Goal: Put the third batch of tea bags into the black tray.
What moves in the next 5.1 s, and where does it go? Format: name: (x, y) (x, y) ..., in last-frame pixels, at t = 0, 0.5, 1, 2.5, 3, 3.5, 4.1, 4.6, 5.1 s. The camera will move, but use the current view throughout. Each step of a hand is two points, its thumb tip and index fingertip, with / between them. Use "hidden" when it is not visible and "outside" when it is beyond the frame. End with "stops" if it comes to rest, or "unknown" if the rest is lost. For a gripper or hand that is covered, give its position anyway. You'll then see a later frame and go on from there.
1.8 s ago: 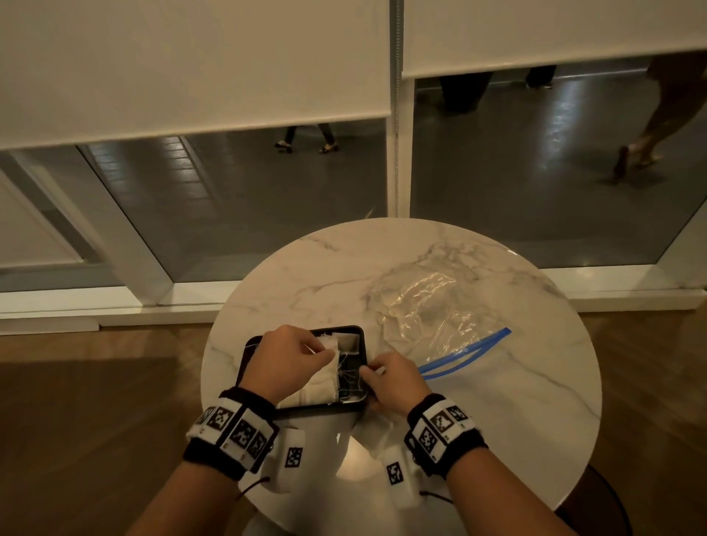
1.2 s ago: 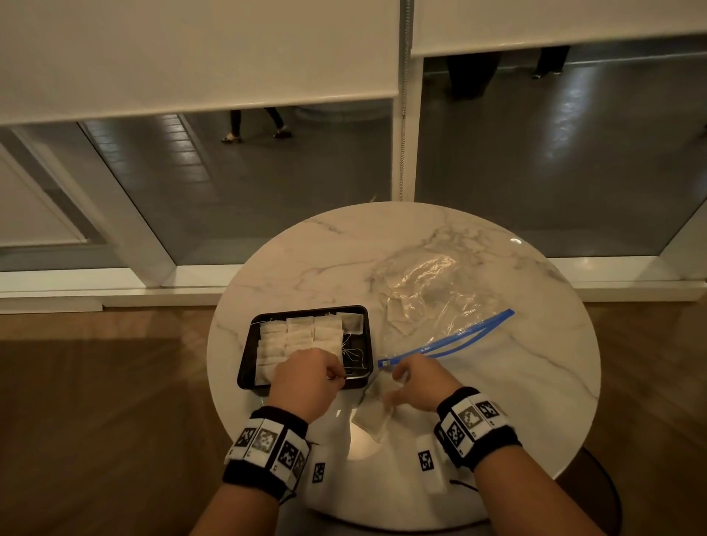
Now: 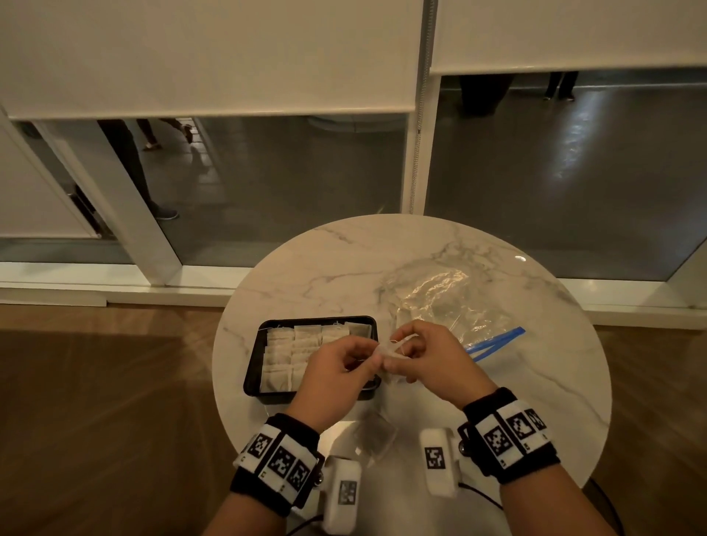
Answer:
white tea bag: (388, 356) (373, 361) (362, 351) (353, 338) (354, 338) (354, 338) (354, 338) (354, 338) hidden
white tea bag: (374, 434) (374, 434) (374, 434) (374, 434) (374, 434) (369, 435) (375, 420) (369, 391) (357, 341)
left hand: (380, 354)/(382, 344) (364, 357)/(368, 352) (351, 351)/(354, 349) (357, 365)/(352, 363) (347, 355)/(346, 358) (361, 431)/(351, 423) (373, 421)/(374, 409) (365, 387)/(367, 384) (351, 363)/(353, 349)
right hand: (382, 366)/(391, 346) (373, 352)/(374, 351) (358, 347)/(358, 338) (359, 327)/(353, 325) (369, 325)/(372, 326) (376, 432)/(382, 410) (380, 423)/(380, 414) (378, 388)/(378, 389) (365, 337)/(365, 344)

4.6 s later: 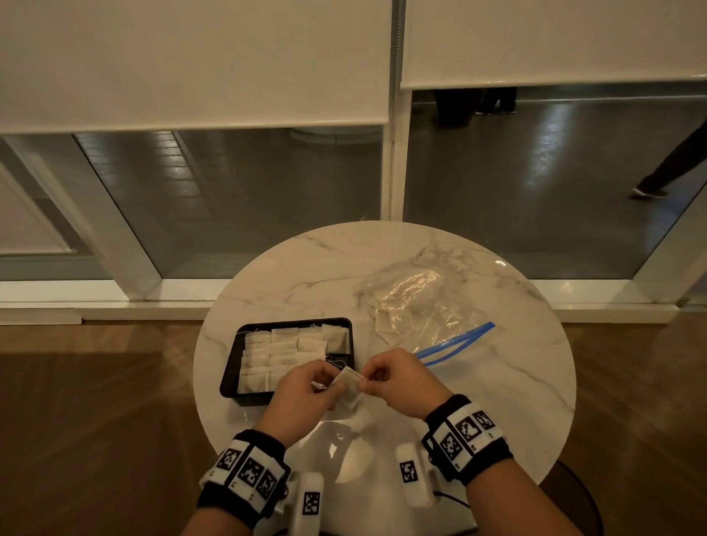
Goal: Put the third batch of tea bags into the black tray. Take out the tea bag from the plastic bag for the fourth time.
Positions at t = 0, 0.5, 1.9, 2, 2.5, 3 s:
white tea bag: (348, 387) (336, 341) (329, 338) (329, 338) (335, 343) (335, 343)
left hand: (344, 384)/(345, 381) (331, 362)/(333, 350) (328, 362)/(329, 352) (328, 361)/(330, 350) (335, 359)/(336, 362) (350, 380)/(355, 374)
right hand: (357, 384)/(356, 385) (344, 337)/(344, 344) (348, 324)/(344, 325) (348, 326)/(344, 326) (375, 315)/(375, 303) (450, 376)/(429, 365)

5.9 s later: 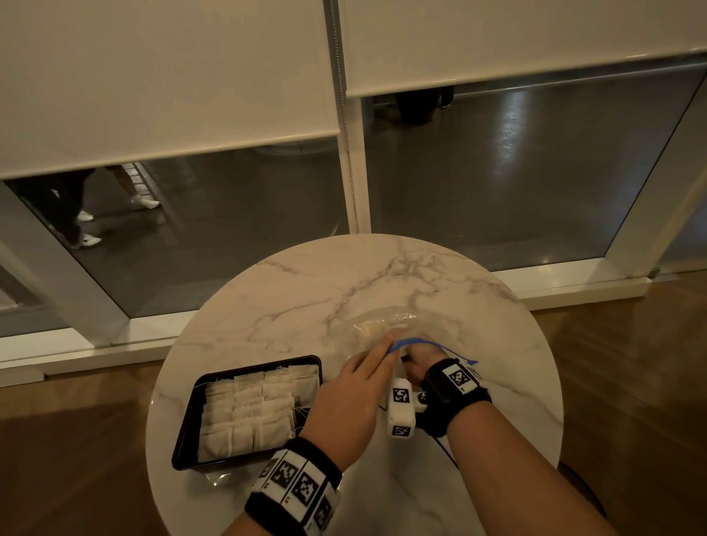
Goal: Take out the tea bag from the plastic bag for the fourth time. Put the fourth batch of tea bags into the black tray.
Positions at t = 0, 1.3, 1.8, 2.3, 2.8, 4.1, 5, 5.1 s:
white tea bag: hidden hidden hidden hidden hidden (408, 451) (343, 413) (334, 408)
white tea bag: hidden (385, 422) (352, 449) (347, 454) (340, 463) hidden (341, 478) (341, 478)
left hand: (363, 392)/(403, 344) (371, 407)/(367, 396) (338, 436)/(341, 436) (340, 440)/(347, 443) (329, 444)/(333, 435) (358, 464)/(357, 449) (332, 421)/(332, 422) (327, 419)/(328, 423)
right hand: (395, 346)/(397, 328) (389, 413)/(380, 401) (377, 419)/(368, 418) (362, 426)/(362, 413) (375, 417)/(369, 391) (411, 468)/(412, 447) (359, 402)/(359, 401) (352, 397)/(351, 398)

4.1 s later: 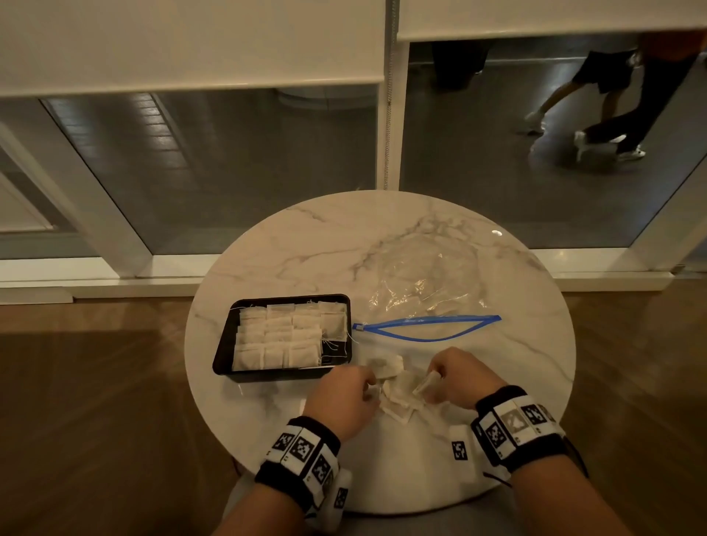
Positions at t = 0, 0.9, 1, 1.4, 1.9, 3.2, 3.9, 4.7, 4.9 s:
white tea bag: (425, 386) (375, 340) (367, 336) (335, 314) (330, 330) (333, 335) (333, 335) hidden hidden
white tea bag: hidden hidden hidden hidden hidden (405, 381) (407, 383) (387, 339) (385, 336)
left hand: (380, 389)/(379, 378) (363, 347)/(363, 348) (358, 345)/(359, 348) (311, 345)/(313, 347) (310, 347)/(316, 351) (394, 385)/(390, 371) (408, 405)/(399, 388) (376, 341)/(380, 335) (371, 340)/(372, 333)
right hand: (427, 399)/(430, 382) (391, 333)/(391, 332) (383, 329)/(383, 329) (347, 297)/(339, 294) (335, 317)/(328, 319) (418, 387)/(422, 367) (415, 378)/(415, 363) (401, 334)/(401, 325) (403, 331)/(403, 335)

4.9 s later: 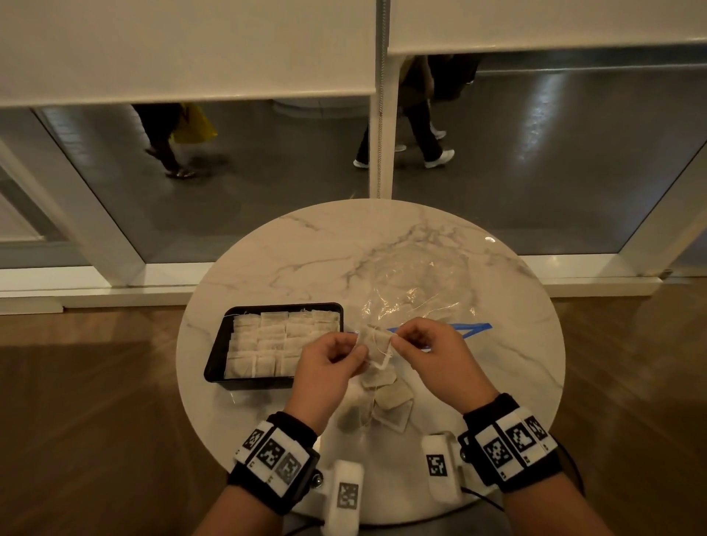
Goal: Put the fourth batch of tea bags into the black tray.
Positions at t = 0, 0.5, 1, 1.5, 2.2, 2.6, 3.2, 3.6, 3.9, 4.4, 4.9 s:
white tea bag: (376, 345) (363, 340) (352, 349) (342, 349) (322, 338) (320, 343) (321, 346) (321, 343) (327, 346) stops
left hand: (363, 349)/(364, 342) (353, 340)/(358, 334) (360, 344)/(364, 337) (345, 339)/(353, 343) (294, 348)/(286, 341) (314, 355)/(312, 363) (316, 360)/(316, 369) (319, 358)/(317, 367) (331, 358)/(330, 374) (337, 356)/(336, 364) (350, 407)/(352, 390)
right hand: (394, 340)/(394, 344) (378, 340)/(380, 338) (370, 344)/(371, 348) (363, 343)/(365, 348) (337, 328)/(334, 327) (330, 337)/(326, 339) (337, 336)/(330, 329) (333, 331)/(327, 328) (348, 324)/(341, 317) (402, 341)/(398, 337) (399, 399)/(406, 373)

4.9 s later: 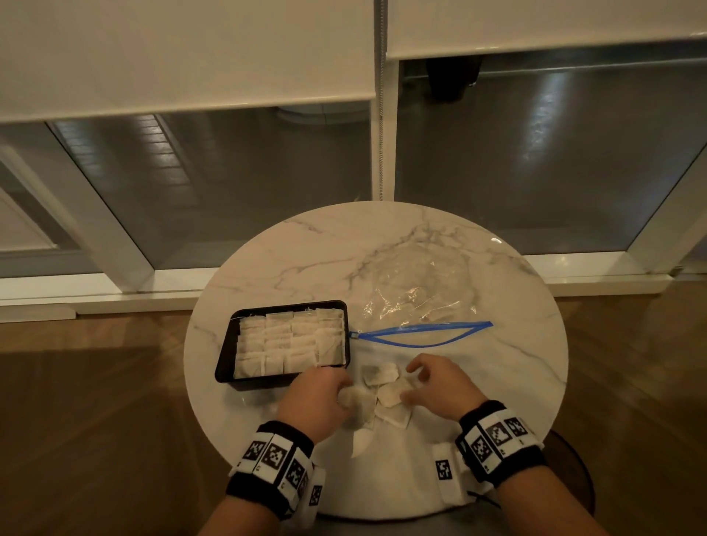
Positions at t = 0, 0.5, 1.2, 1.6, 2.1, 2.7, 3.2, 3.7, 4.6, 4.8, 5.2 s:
white tea bag: (393, 413) (389, 411) (395, 386) (392, 363) (378, 365) (356, 336) (337, 341) (332, 331) (324, 346) (325, 350) (324, 353)
white tea bag: (380, 374) (380, 374) (373, 377) (364, 366) (363, 368) (339, 349) (294, 345) (307, 344) (295, 322) (287, 320) (282, 337)
white tea bag: (358, 406) hidden hidden (362, 410) (362, 412) (360, 411) (333, 403) (330, 405) (317, 413) stops
left hand: (352, 404)/(355, 387) (372, 415)/(368, 383) (371, 379)/(368, 386) (346, 361)/(362, 360) (363, 351)/(369, 361) (323, 328)/(336, 339) (292, 343)/(285, 337) (308, 357)/(298, 343) (307, 386)/(295, 317) (303, 381)/(283, 314) (295, 393)/(279, 327)
right hand: (401, 397)/(408, 371) (390, 421)/(401, 380) (403, 388)/(407, 367) (399, 355)/(396, 340) (381, 348)/(382, 334) (375, 334)/(377, 341) (351, 328)/(340, 318) (345, 318)/(335, 314) (327, 333)/(320, 330) (328, 339)/(319, 340) (330, 339)/(318, 339)

